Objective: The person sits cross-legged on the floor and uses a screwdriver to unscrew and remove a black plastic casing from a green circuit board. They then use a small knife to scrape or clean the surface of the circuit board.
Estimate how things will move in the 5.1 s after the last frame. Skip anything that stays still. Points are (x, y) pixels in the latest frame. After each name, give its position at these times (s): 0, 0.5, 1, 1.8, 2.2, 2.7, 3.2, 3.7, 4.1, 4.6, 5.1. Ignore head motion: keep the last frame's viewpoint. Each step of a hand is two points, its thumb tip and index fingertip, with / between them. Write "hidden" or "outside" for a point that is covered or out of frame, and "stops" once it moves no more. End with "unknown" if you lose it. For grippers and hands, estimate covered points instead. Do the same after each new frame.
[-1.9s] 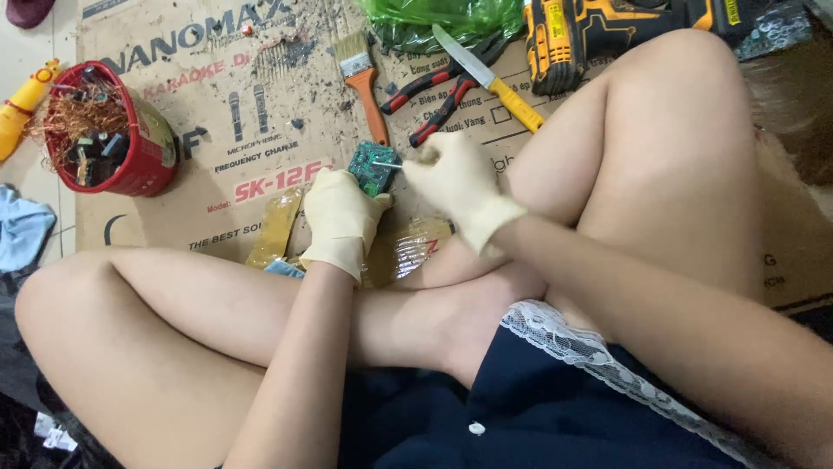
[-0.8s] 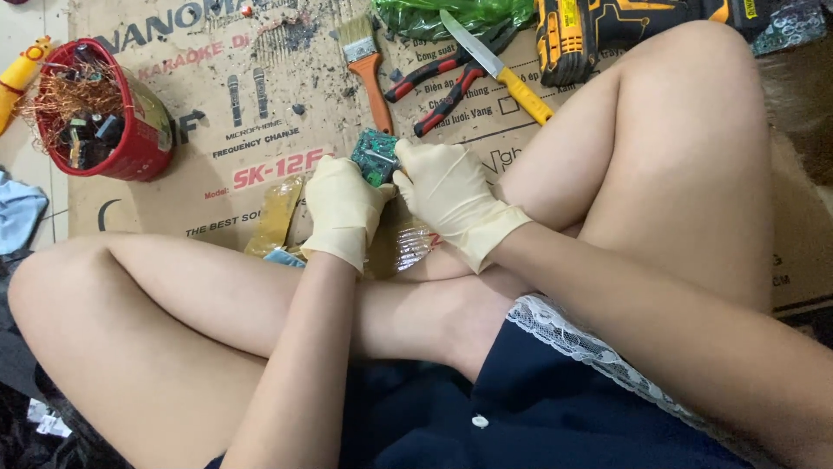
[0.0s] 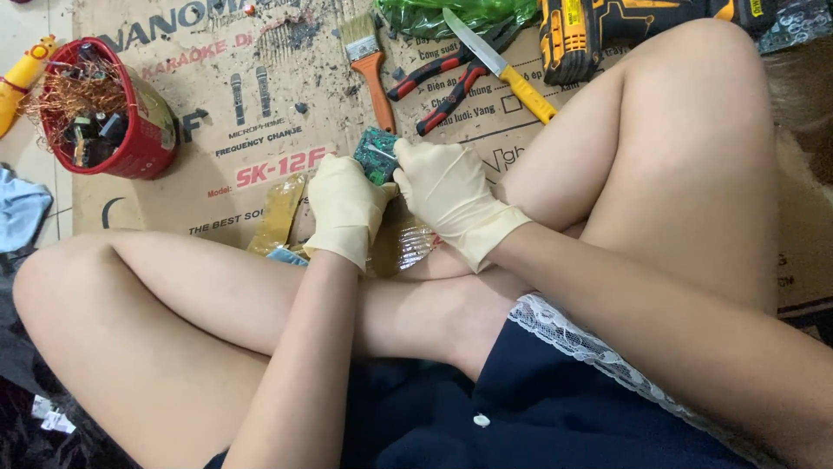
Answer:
green circuit board with black coating: (374, 159) (374, 160) (375, 161) (382, 140) (336, 70) (357, 126) (367, 128) (363, 119) (390, 112) (308, 84) (392, 163)
wooden-handled screwdriver: (396, 156) (396, 155) (397, 163) (461, 96) (462, 84) (465, 81) (432, 118) (428, 109) (448, 98) (452, 84) (470, 59)
left hand: (394, 193)/(355, 179) (392, 192)/(356, 179) (395, 192)/(356, 179) (399, 159)/(373, 152) (345, 76)/(300, 38) (345, 170)/(306, 142) (359, 182)/(336, 156) (392, 140)/(346, 117) (379, 136)/(371, 120) (309, 58)/(276, 78) (350, 142)/(364, 164)
right hand: (399, 166)/(413, 164) (400, 162)/(416, 155) (404, 170)/(415, 162) (465, 98)/(482, 100) (469, 86)/(485, 95) (473, 83)/(486, 92) (438, 121)/(453, 117) (435, 113)/(452, 120) (453, 97)/(456, 119) (461, 83)/(458, 107) (478, 60)/(468, 79)

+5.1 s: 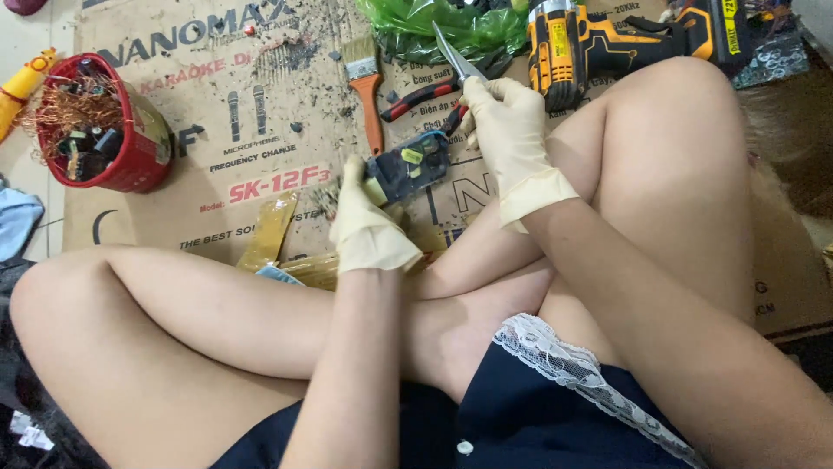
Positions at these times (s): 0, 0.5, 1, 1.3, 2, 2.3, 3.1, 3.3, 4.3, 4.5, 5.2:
wooden-handled screwdriver: (466, 82) (455, 87) (453, 93) (451, 94) (411, 118) (405, 135) (397, 153) (393, 175) (405, 160) stops
left hand: (347, 157)/(360, 179) (340, 173)/(364, 179) (343, 175)/(367, 184) (364, 176)/(395, 192) (319, 108)/(319, 94) (385, 199)/(369, 165) (394, 206)/(371, 169) (390, 214)/(369, 180) (397, 212)/(376, 185) stops
right hand: (474, 83)/(464, 101) (465, 92)/(454, 105) (463, 94)/(455, 109) (460, 96)/(452, 112) (389, 135)/(396, 131) (394, 160)/(397, 151) (398, 168)/(399, 183) (393, 180)/(395, 187) (405, 168)/(415, 191) stops

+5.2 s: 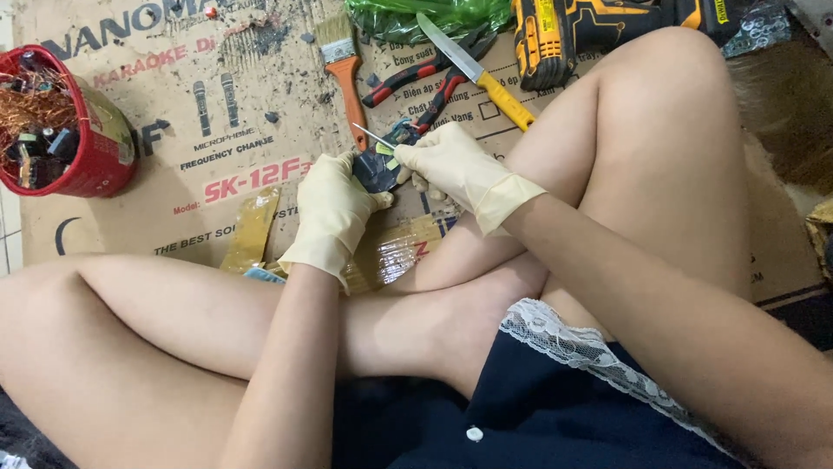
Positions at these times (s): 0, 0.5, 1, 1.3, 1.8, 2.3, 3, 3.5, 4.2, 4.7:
wooden-handled screwdriver: (394, 149) (418, 181) (424, 172) (423, 174) (422, 175) (420, 177) (413, 165) (414, 166) (408, 163) (415, 145)
right hand: (398, 157)/(406, 178) (421, 178)/(439, 200) (424, 170)/(443, 180) (421, 171)/(441, 185) (422, 176)/(443, 194) (424, 185)/(439, 196) (418, 168)/(432, 191) (422, 162)/(434, 193) (418, 161)/(439, 188) (417, 141)/(434, 161)

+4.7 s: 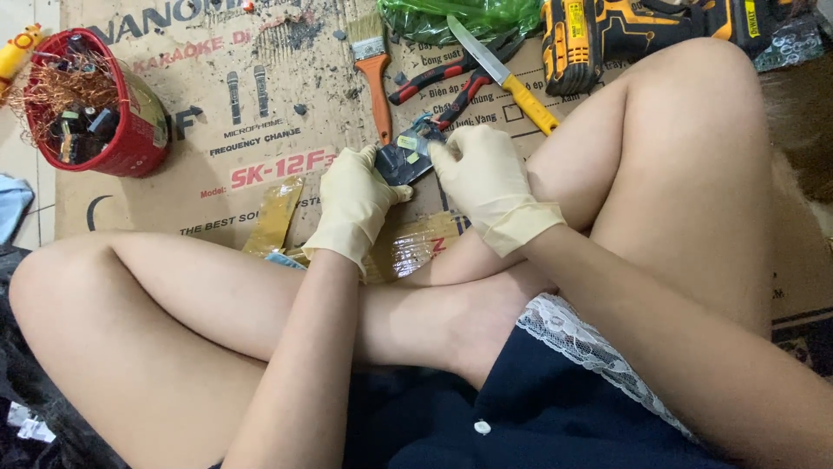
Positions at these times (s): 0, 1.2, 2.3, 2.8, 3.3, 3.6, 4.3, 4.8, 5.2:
wooden-handled screwdriver: (435, 143) (438, 121) (424, 159) (403, 159) (397, 172) (394, 179) (405, 196) (408, 187) (429, 191)
left hand: (411, 200)/(381, 166) (409, 197)/(381, 170) (406, 194)/(385, 174) (410, 189)/(388, 172) (410, 188)/(388, 172) (409, 190)/(386, 175) (402, 185)/(378, 172) stops
right hand: (437, 139)/(452, 160) (444, 128)/(460, 148) (434, 157)/(439, 167) (404, 164)/(424, 165) (401, 160)/(414, 166) (403, 201)/(408, 204) (397, 224)/(415, 228) (404, 201)/(411, 216) (414, 196)/(439, 206)

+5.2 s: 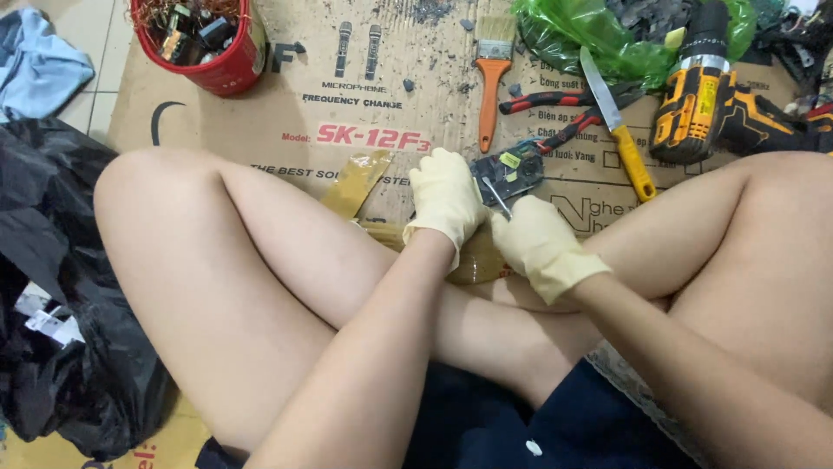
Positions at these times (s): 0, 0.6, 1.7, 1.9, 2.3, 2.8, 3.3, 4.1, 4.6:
wooden-handled screwdriver: (508, 212) (531, 197) (523, 191) (520, 194) (495, 202) (491, 205) (485, 192) (480, 189) (480, 184)
left hand: (480, 194)/(459, 174) (477, 196)/(457, 179) (485, 214)/(453, 181) (471, 215)/(451, 178) (470, 210)/(451, 176) (468, 205)/(449, 184) (468, 193)/(452, 187) (478, 191)/(476, 182) (475, 184)/(476, 183)
right hand: (494, 213)/(510, 230) (527, 208)/(545, 240) (527, 184)/(555, 192) (515, 180)/(539, 197) (491, 203)/(504, 230) (487, 207)/(489, 226) (482, 194)/(477, 224) (481, 196)/(466, 221) (482, 190)/(467, 216)

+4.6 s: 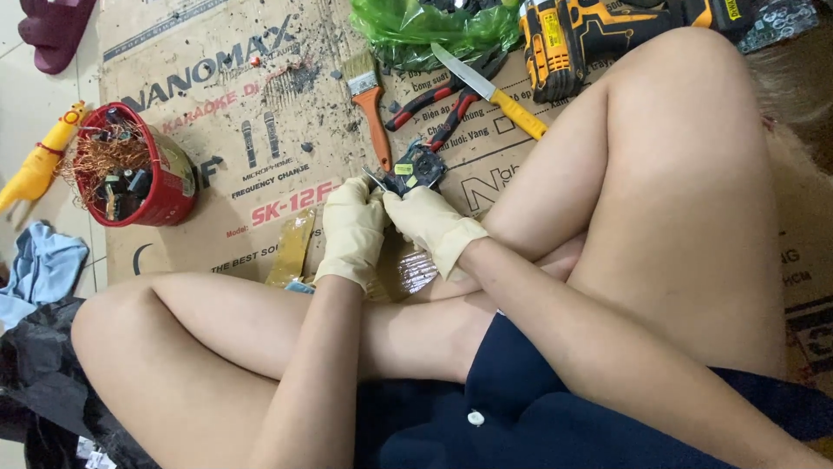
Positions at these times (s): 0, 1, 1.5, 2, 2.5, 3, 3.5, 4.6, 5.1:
green circuit board with black coating: (397, 182) (388, 200) stops
wooden-handled screwdriver: (388, 191) (392, 167) (392, 169) (394, 171) (390, 171) stops
small black coating fragment: hidden hidden (333, 181) (319, 147) (317, 157) stops
left hand: (378, 195)/(383, 192) (370, 176)/(372, 181) (351, 175)/(345, 177) (333, 160)/(289, 126) (390, 192)/(373, 190) (374, 189)/(356, 181) (395, 216)/(379, 202) (398, 223)/(383, 205) (402, 227)/(379, 202)
right hand: (389, 196)/(394, 222) (397, 175)/(395, 195) (394, 178)/(394, 197) (391, 181)/(396, 199) (392, 180)/(394, 200) (391, 180)/(392, 200) (389, 181)/(392, 198) (387, 183)/(397, 201) (387, 185)/(402, 198)

